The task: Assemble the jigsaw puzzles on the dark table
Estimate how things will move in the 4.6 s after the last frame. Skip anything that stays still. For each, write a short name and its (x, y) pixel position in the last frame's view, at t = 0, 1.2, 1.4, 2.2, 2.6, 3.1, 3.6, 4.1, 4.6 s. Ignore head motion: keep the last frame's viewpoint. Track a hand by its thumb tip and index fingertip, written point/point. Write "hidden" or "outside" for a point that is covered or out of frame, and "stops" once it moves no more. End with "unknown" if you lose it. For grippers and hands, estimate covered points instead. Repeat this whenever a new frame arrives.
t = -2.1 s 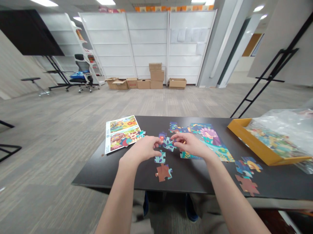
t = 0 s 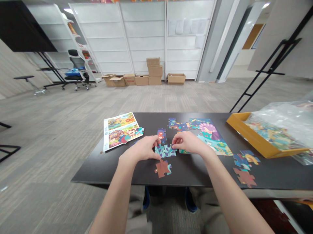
teal and purple leaf puzzle piece: (169, 151) (177, 149) (177, 149) (173, 148) stops
light blue leafy corner puzzle piece: (160, 151) (169, 149) (170, 148) (165, 148) stops
left hand: (161, 158)/(160, 146) (175, 154)/(175, 146) (175, 153)/(175, 148) (162, 152)/(164, 144) (156, 140)/(161, 140) (159, 141)/(163, 137) (159, 140)/(163, 136) (153, 136)/(157, 135) (134, 137)/(137, 137)
right hand: (173, 147)/(174, 147) (179, 144)/(179, 144) (183, 142)/(182, 142) (177, 150)/(175, 146) (173, 151)/(168, 144) (171, 152)/(167, 146) (171, 152)/(167, 146) (166, 153)/(167, 144) (172, 146)/(172, 140)

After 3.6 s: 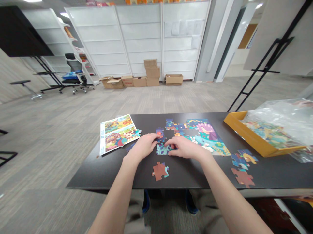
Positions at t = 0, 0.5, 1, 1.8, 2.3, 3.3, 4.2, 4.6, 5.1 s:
dark blue corner puzzle piece: (130, 148) (130, 148) (130, 148) (134, 147) (149, 130) (163, 121) (163, 121) (155, 121) (155, 121)
left hand: (156, 142)/(161, 138) (150, 138)/(155, 137) (131, 140)/(134, 139) (133, 151)/(133, 145) (147, 129)/(146, 127) (162, 121)/(161, 119) (165, 124)/(165, 120) (159, 123)/(159, 119) (140, 127)/(141, 124)
right hand: (169, 154)/(165, 148) (164, 155)/(165, 145) (169, 148)/(169, 142) (193, 131)/(193, 131) (193, 131)/(192, 132) (192, 130)/(190, 132) (192, 131)/(191, 132) (193, 130)/(192, 132) (194, 130)/(193, 132)

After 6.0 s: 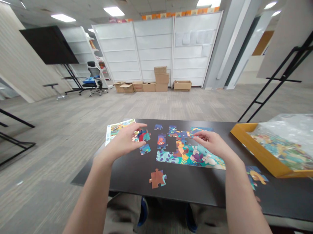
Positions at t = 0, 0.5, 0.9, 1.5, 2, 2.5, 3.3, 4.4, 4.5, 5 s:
red and teal puzzle piece: (143, 136) (180, 147) (179, 148) (171, 146) (169, 147) (168, 147) (165, 146) (162, 148) stops
left hand: (144, 142)/(146, 129) (181, 151)/(187, 135) (174, 148)/(178, 141) (161, 142)/(165, 141) (160, 148)/(164, 144) (159, 147)/(162, 140) (156, 146)/(158, 148) (158, 146)/(158, 148) (158, 147)/(158, 147) (159, 146)/(160, 142)
right hand: (194, 138)/(193, 140) (183, 147)/(187, 149) (183, 148)/(184, 148) (175, 143)/(176, 143) (173, 144)/(173, 143) (172, 144)/(171, 144) (169, 143)/(169, 141) (166, 148)/(165, 144) (165, 149)/(165, 144) (165, 151)/(165, 145)

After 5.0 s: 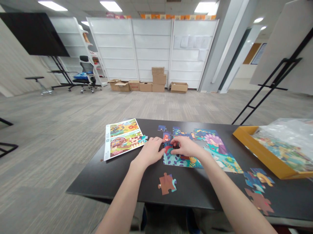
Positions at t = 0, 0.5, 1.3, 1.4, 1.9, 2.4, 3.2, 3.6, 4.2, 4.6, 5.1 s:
left hand: (165, 148)/(165, 143) (166, 148)/(167, 144) (166, 149)/(167, 144) (166, 149)/(167, 145) (166, 150)/(167, 145) (166, 149)/(167, 144) (166, 149)/(167, 145) (166, 150)/(169, 143) (173, 151)/(170, 145) (172, 150)/(169, 146) (171, 149)/(172, 140)
right hand: (171, 153)/(171, 146) (171, 153)/(170, 146) (170, 151)/(169, 144) (171, 149)/(170, 144) (172, 132)/(172, 134) (168, 135)/(171, 134) (169, 133)/(171, 130) (170, 134)/(172, 131) (171, 133)/(172, 132) stops

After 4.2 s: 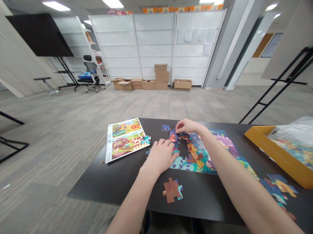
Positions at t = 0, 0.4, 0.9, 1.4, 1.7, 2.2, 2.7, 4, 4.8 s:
dark blue corner puzzle piece: (166, 128) (166, 128) (166, 128) (166, 128) (166, 128) (166, 127) (171, 124) (173, 128) (173, 129)
left hand: (178, 153)/(174, 147) (178, 153)/(174, 147) (176, 151)/(177, 141) (180, 152)/(177, 141) (184, 149)/(177, 139) (182, 151)/(177, 140) stops
right hand: (176, 133)/(177, 132) (176, 134)/(176, 133) (176, 135)/(175, 133) (176, 134)/(176, 133) (177, 134)/(175, 133) (167, 128)/(168, 126) (172, 124)/(172, 122) (175, 129)/(173, 126) (175, 129)/(173, 126)

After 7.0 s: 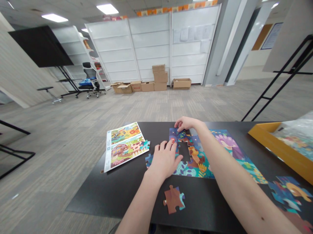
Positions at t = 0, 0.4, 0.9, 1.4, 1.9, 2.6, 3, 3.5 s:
turquoise puzzle piece with white pattern: (146, 144) (146, 144) (146, 144) (146, 144) (146, 144) (172, 151) (195, 155) (197, 156)
left hand: (181, 155)/(177, 144) (181, 155)/(177, 144) (177, 152)/(174, 141) (147, 167)/(145, 161) (149, 147)/(144, 144) (176, 154)/(179, 139) (199, 163)/(208, 151) (202, 164)/(211, 153)
right hand: (178, 132)/(175, 129) (183, 129)/(177, 130) (184, 126)/(181, 125) (213, 142)/(210, 143) (215, 146)/(212, 149) (251, 143)/(244, 144) (235, 147)/(230, 149) (229, 153)/(224, 154)

